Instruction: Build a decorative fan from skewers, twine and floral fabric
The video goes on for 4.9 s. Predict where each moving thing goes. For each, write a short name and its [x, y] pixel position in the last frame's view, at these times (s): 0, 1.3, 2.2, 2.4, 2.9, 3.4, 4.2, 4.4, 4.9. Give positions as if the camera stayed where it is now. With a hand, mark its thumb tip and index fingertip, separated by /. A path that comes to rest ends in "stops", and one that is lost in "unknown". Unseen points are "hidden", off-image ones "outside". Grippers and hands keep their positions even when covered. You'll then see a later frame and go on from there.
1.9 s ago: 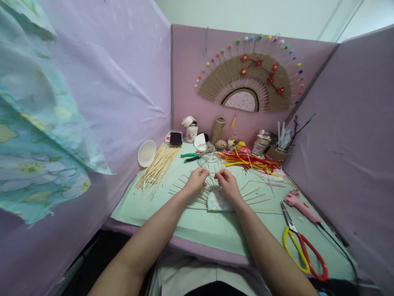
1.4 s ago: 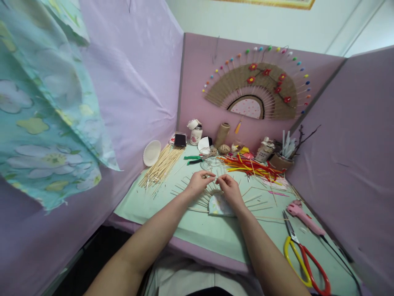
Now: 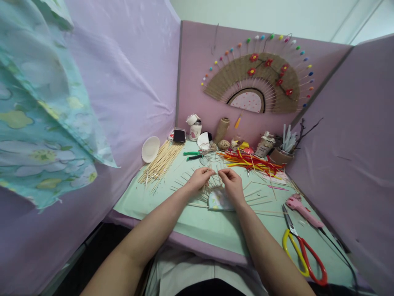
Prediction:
left hand: [216, 171]/[214, 175] [213, 174]/[214, 172] [210, 164]/[212, 163] [210, 165]/[214, 165] [216, 173]/[214, 170] [215, 171]/[212, 166] [216, 174]/[214, 170] stops
right hand: [219, 171]/[219, 173] [221, 170]/[220, 171] [220, 170]/[218, 172] [226, 167]/[218, 170] [218, 172]/[218, 173] [228, 167]/[224, 173] [219, 170]/[221, 180] [219, 171]/[220, 180] [215, 174]/[216, 179]

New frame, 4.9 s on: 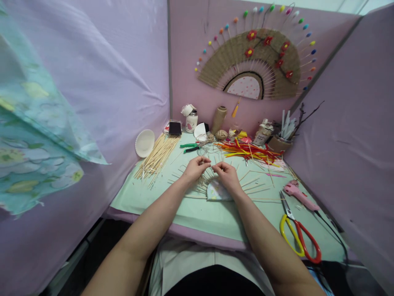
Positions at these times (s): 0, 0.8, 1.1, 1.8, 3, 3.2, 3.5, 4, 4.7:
right hand: [213, 165]/[214, 171] [213, 164]/[214, 168] [223, 156]/[219, 166] [219, 161]/[218, 168] [215, 165]/[215, 169] [219, 161]/[218, 166] [218, 162]/[219, 166] [218, 163]/[218, 167] [213, 166]/[213, 166]

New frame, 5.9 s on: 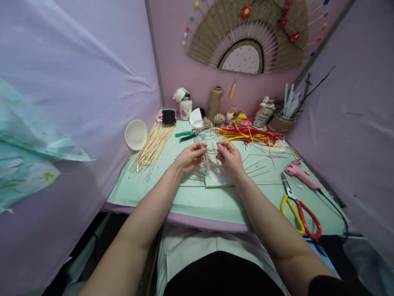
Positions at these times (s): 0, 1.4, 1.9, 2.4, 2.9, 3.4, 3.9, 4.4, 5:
left hand: [207, 149]/[206, 146] [212, 153]/[209, 152] [211, 154]/[208, 154] [208, 147]/[203, 147] [211, 150]/[206, 150] [212, 154]/[209, 154] [213, 154]/[210, 154] [214, 153]/[209, 153] [210, 149]/[205, 151]
right hand: [217, 145]/[219, 144] [215, 149]/[216, 152] [210, 150]/[211, 152] [202, 158]/[207, 162] [222, 139]/[216, 157] [222, 139]/[220, 159] [216, 146]/[221, 159] [217, 147]/[220, 157] [214, 148]/[215, 153]

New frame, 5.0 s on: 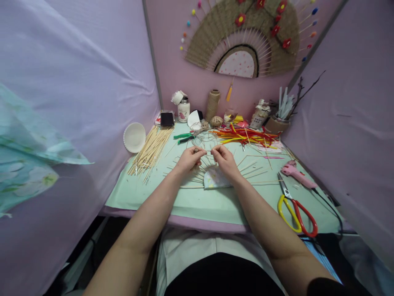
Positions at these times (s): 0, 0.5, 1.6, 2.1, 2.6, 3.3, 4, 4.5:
right hand: [212, 150]/[213, 154] [209, 152]/[210, 153] [214, 146]/[215, 159] [213, 149]/[215, 158] [211, 150]/[212, 157] [208, 152]/[210, 156] [212, 154]/[212, 156] [208, 152]/[208, 148]

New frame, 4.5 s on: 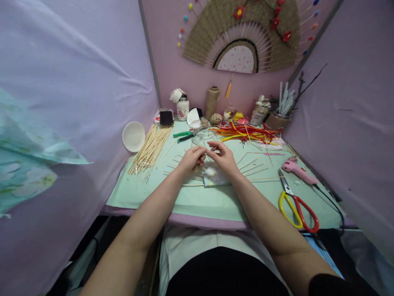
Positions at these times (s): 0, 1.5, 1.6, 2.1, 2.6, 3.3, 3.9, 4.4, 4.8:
left hand: [209, 147]/[207, 152] [208, 148]/[206, 152] [208, 149]/[206, 153] [205, 150]/[204, 155] [207, 148]/[205, 150] [201, 148]/[201, 147] [208, 152]/[209, 151] [205, 145]/[203, 145] [207, 147]/[205, 149]
right hand: [207, 150]/[208, 145] [212, 149]/[206, 150] [211, 148]/[207, 148] [208, 151]/[208, 154] [211, 149]/[210, 149] [209, 151]/[207, 152] [217, 144]/[216, 142] [214, 143]/[210, 159] [210, 148]/[209, 156]

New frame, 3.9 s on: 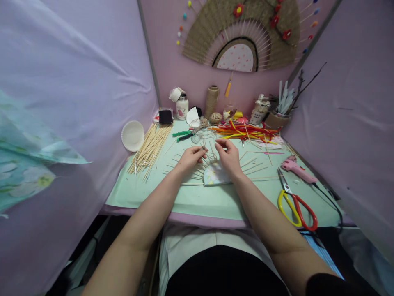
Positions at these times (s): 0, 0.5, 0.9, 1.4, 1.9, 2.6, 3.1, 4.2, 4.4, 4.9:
small bundle of jute twine: [203, 156] [201, 152] [203, 152] [201, 152] [203, 151] [201, 152] [200, 154] [200, 153] [199, 153] [195, 154]
left hand: [207, 151]/[208, 151] [204, 145]/[203, 145] [207, 146]/[204, 148] [206, 146]/[203, 148] [209, 150]/[204, 148] [205, 151]/[203, 147] [205, 144]/[200, 147] [204, 156]/[204, 149] [203, 155]/[202, 150] [200, 144]/[198, 143]
right hand: [216, 143]/[216, 141] [213, 143]/[210, 159] [210, 148]/[208, 155] [206, 150]/[208, 154] [207, 151]/[209, 152] [205, 154]/[206, 155] [208, 150]/[209, 150] [215, 144]/[217, 144] stops

